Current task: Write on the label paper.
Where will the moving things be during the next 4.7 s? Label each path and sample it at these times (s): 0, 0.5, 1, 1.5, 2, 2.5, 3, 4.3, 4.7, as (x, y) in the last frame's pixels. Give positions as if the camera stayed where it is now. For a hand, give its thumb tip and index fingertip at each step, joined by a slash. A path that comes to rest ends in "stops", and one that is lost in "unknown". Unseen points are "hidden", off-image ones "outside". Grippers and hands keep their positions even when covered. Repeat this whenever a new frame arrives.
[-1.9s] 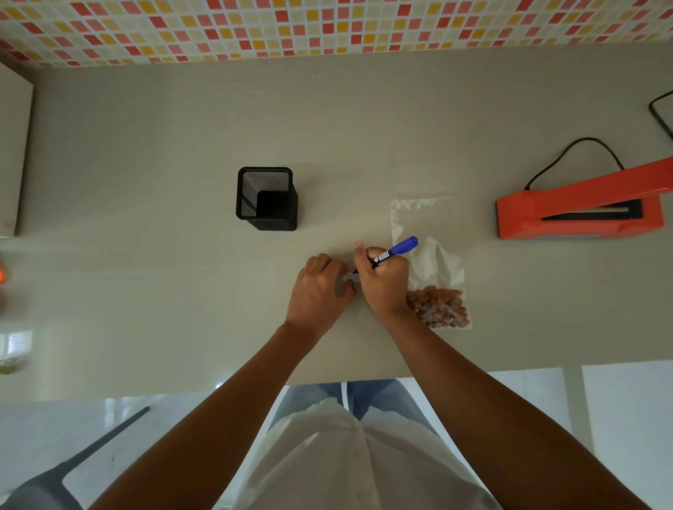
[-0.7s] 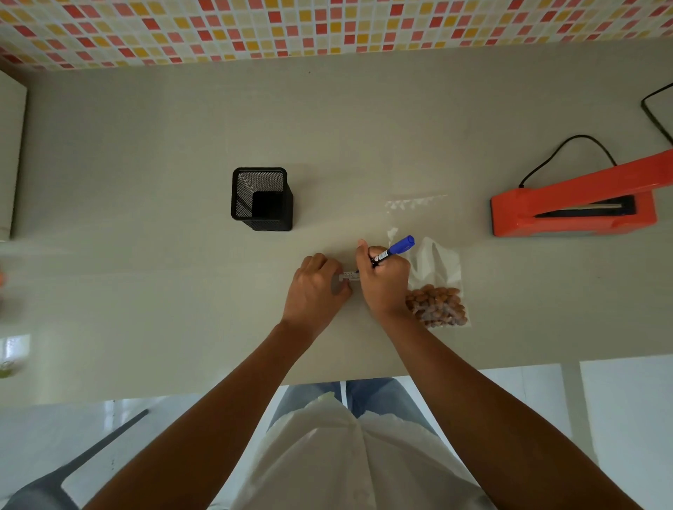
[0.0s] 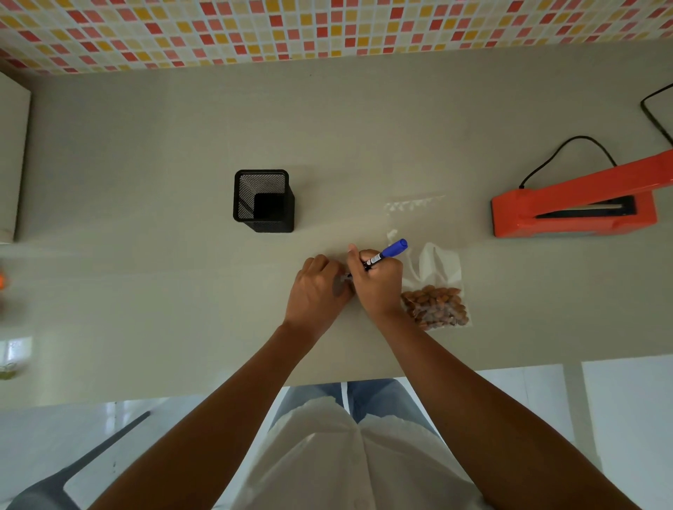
blue and black marker pen: (374, 260) (379, 259) (381, 259) (377, 264) (381, 262) (383, 259) (384, 259) (389, 257) (385, 234)
blue marker cap: (395, 248) (400, 247) (401, 249) (398, 253) (401, 251) (402, 246) (403, 247) (410, 246) (391, 193)
left hand: (345, 285)/(339, 280) (344, 286)/(339, 279) (342, 287)/(338, 280) (341, 287)/(340, 279) (336, 288)/(338, 280) (336, 288)/(337, 281) (334, 290)/(336, 282) (338, 285)/(339, 280) (345, 196)/(354, 197)
right hand: (354, 248)/(367, 279) (358, 247)/(371, 279) (362, 246)/(374, 277) (354, 255)/(366, 282) (361, 250)/(368, 282) (363, 247)/(369, 278) (365, 246)/(371, 279) (368, 246)/(371, 278) (357, 236)/(360, 234)

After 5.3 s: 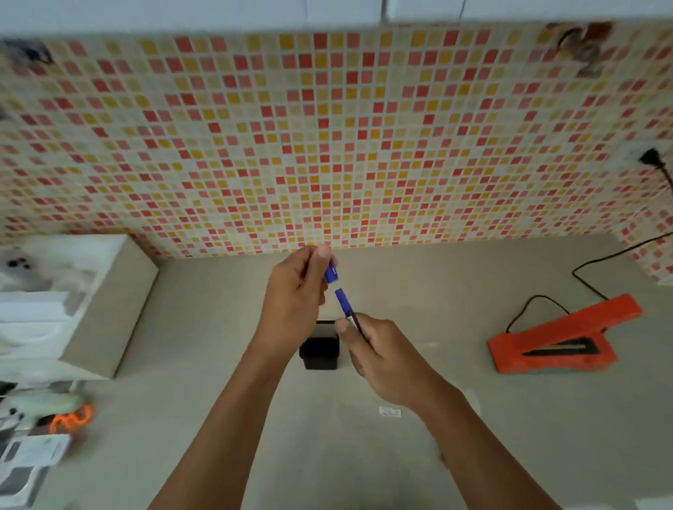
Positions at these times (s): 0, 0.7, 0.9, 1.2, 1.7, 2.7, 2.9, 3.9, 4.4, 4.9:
blue and black marker pen: (356, 325) (371, 239) (366, 234) (343, 236) (332, 240) (323, 316) (329, 330) (304, 280) (306, 255) (304, 254)
blue marker cap: (330, 272) (291, 258) (289, 257) (283, 248) (273, 245) (322, 296) (330, 311) (293, 273) (294, 246) (296, 247)
black mesh pen holder: (321, 347) (321, 347) (321, 347) (321, 347) (321, 347) (321, 347) (321, 347) (308, 287) (309, 263) (312, 261)
left hand: (323, 245)/(337, 269) (283, 259)/(293, 259) (282, 256)/(292, 256) (287, 252)/(297, 245) (280, 244)/(291, 242) (310, 290)/(306, 288) (299, 313)/(290, 312) (294, 281)/(291, 288) (292, 255)/(291, 263) (311, 255)/(300, 245)
right hand: (340, 320)/(357, 350) (360, 216)/(348, 231) (352, 211)/(342, 226) (326, 216)/(315, 229) (316, 220)/(304, 250) (317, 317)/(320, 316) (324, 329)/(332, 333) (327, 279)/(324, 276) (325, 254)/(320, 251) (350, 265)/(346, 258)

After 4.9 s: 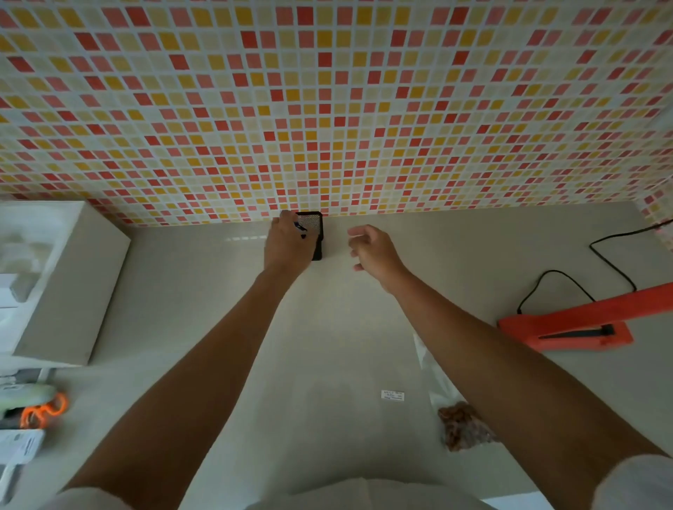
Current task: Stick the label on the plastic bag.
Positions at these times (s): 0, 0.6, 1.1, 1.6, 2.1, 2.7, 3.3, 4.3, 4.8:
small white sticker label: (392, 395) (392, 395) (392, 395) (412, 397) (458, 367) (470, 361) (489, 341) (506, 340) (506, 334)
left hand: (310, 231)/(296, 218) (405, 397)/(409, 380) (406, 400)/(408, 386) (430, 392)/(434, 387) (474, 363)/(480, 358) (488, 357)/(491, 350) (507, 352)/(510, 345) (524, 352)/(526, 346) (536, 345)/(527, 339)
right hand: (356, 242)/(350, 234) (459, 371)/(454, 370) (447, 401)/(444, 400) (455, 396)/(453, 395) (491, 390)/(486, 389) (508, 375)/(507, 378) (524, 353)/(523, 359) (547, 349)/(554, 355) (557, 367)/(552, 351)

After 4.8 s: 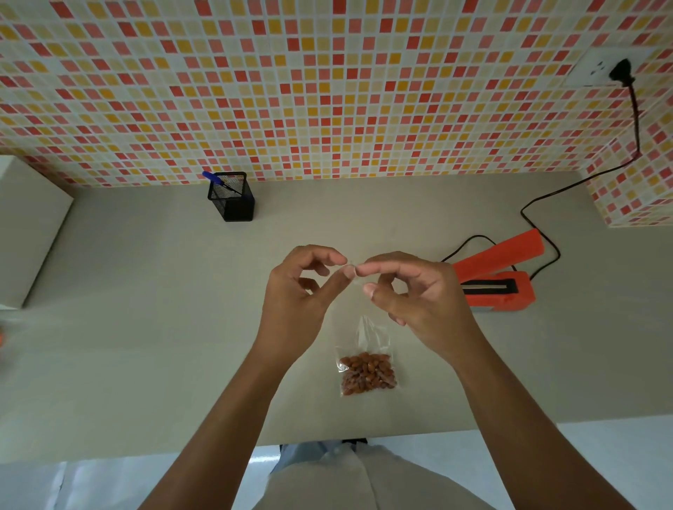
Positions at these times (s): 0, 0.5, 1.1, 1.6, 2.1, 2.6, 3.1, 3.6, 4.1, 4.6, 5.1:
small white sticker label: (353, 269) (354, 269) (356, 264) (356, 261) (354, 255) (353, 251) (358, 247) (363, 248) (369, 250) stops
left hand: (350, 268)/(345, 264) (345, 270)/(351, 262) (348, 266)/(357, 263) (348, 265)/(359, 262) (348, 263)/(357, 255) (338, 260)/(352, 251) (348, 264)/(352, 249) (342, 251)/(347, 250) (353, 244)/(358, 228) (359, 253)/(362, 234) (360, 250)/(364, 227)
right hand: (366, 288)/(358, 272) (357, 285)/(357, 265) (367, 273)/(356, 256) (366, 264)/(356, 259) (362, 258)/(357, 261) (359, 261)/(359, 246) (353, 263)/(358, 247) (375, 249)/(374, 222) (386, 246)/(367, 232) (383, 254)/(363, 235) (383, 252)/(364, 239)

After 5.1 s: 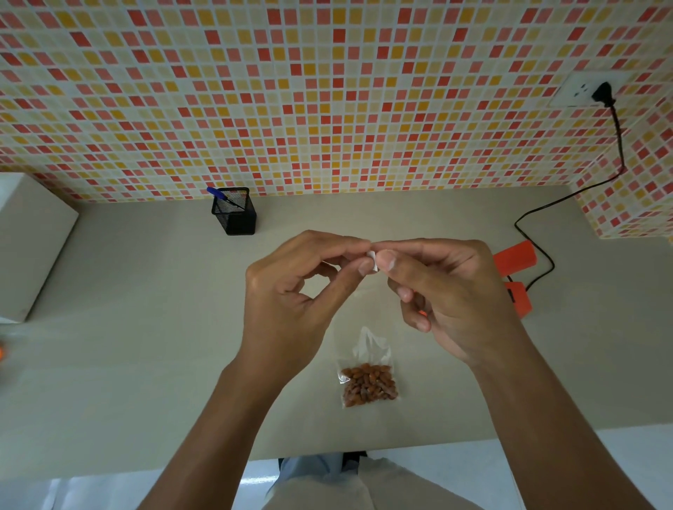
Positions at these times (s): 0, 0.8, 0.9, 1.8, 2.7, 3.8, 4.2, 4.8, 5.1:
small white sticker label: (373, 261) (373, 261) (374, 261) (375, 259) (337, 294) (339, 298) (346, 296) (359, 316) (362, 337)
white label backing strip: hidden (368, 260) (368, 261) (340, 258) (302, 334) hidden hidden hidden (365, 263)
left hand: (363, 261)/(367, 239) (363, 264)/(368, 247) (362, 263)/(368, 251) (318, 260)/(322, 250) (291, 332)/(294, 328) (338, 301)/(336, 296) (329, 303)/(334, 297) (347, 320)/(349, 316) (354, 342)/(357, 338)
right hand: (385, 261)/(367, 250) (386, 252)/(372, 242) (382, 253)/(370, 244) (386, 253)/(383, 256) (360, 291)/(352, 298) (353, 301)/(341, 300) (369, 298)/(364, 293) (370, 318)/(367, 320) (370, 336)/(369, 340)

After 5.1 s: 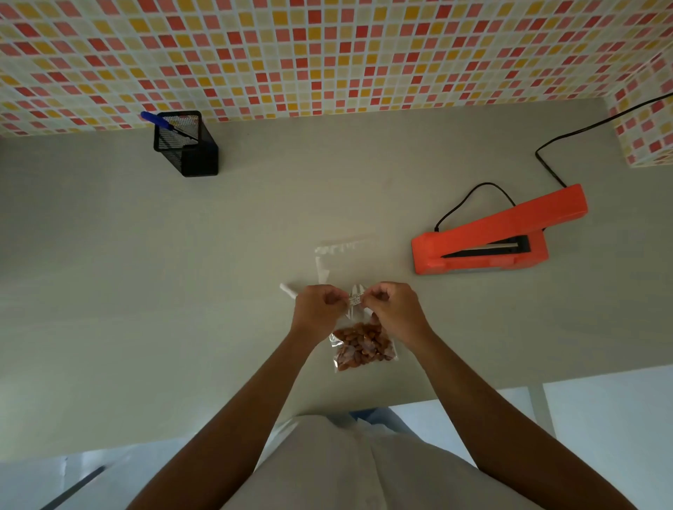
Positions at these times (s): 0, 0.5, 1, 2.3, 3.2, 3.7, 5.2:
left hand: (347, 304)/(349, 300) (345, 299)/(347, 297) (344, 298)/(345, 297) (350, 294)/(332, 298) (348, 294)/(332, 299) (348, 289)/(329, 300) (340, 298)/(331, 299)
right hand: (364, 297)/(363, 301) (363, 296)/(364, 300) (362, 297)/(362, 299) (351, 291)/(371, 297) (350, 295)/(372, 295) (358, 295)/(374, 297) (369, 292)/(376, 293)

